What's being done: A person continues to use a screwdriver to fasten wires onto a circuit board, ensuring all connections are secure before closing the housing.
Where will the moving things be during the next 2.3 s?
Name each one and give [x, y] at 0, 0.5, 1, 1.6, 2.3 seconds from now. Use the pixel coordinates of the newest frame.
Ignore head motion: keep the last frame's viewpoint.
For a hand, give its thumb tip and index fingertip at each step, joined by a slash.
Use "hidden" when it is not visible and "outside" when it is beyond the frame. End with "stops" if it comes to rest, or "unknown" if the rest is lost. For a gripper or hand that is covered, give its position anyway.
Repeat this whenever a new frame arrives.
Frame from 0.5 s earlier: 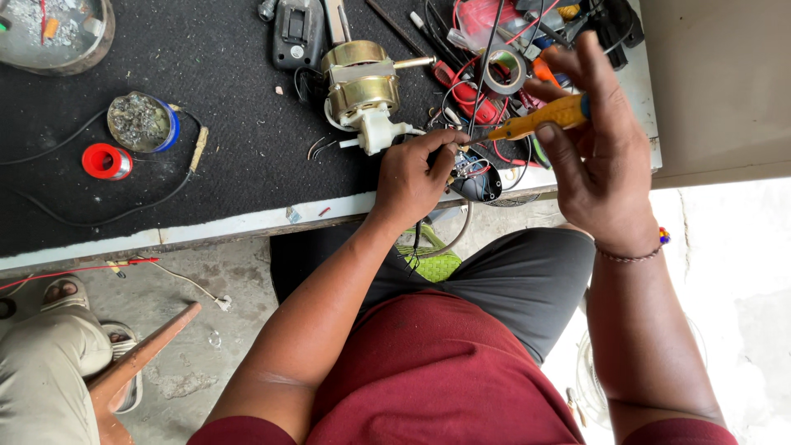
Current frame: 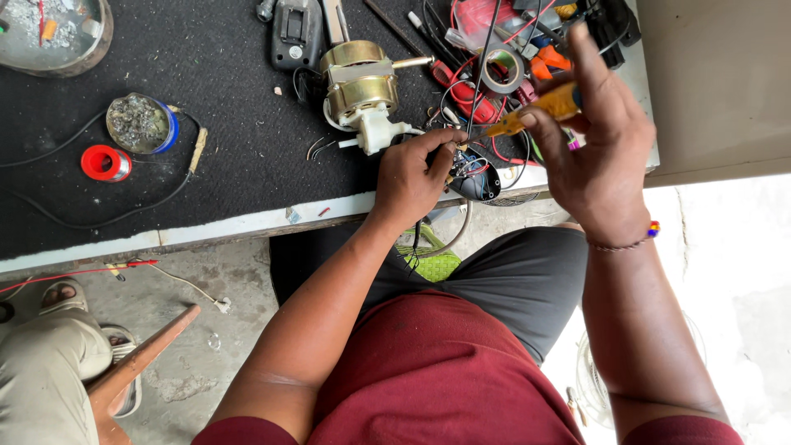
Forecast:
right hand: [526, 106]/[581, 31] [514, 117]/[544, 65] [506, 111]/[543, 47] [540, 133]/[557, 64] [534, 133]/[554, 88]

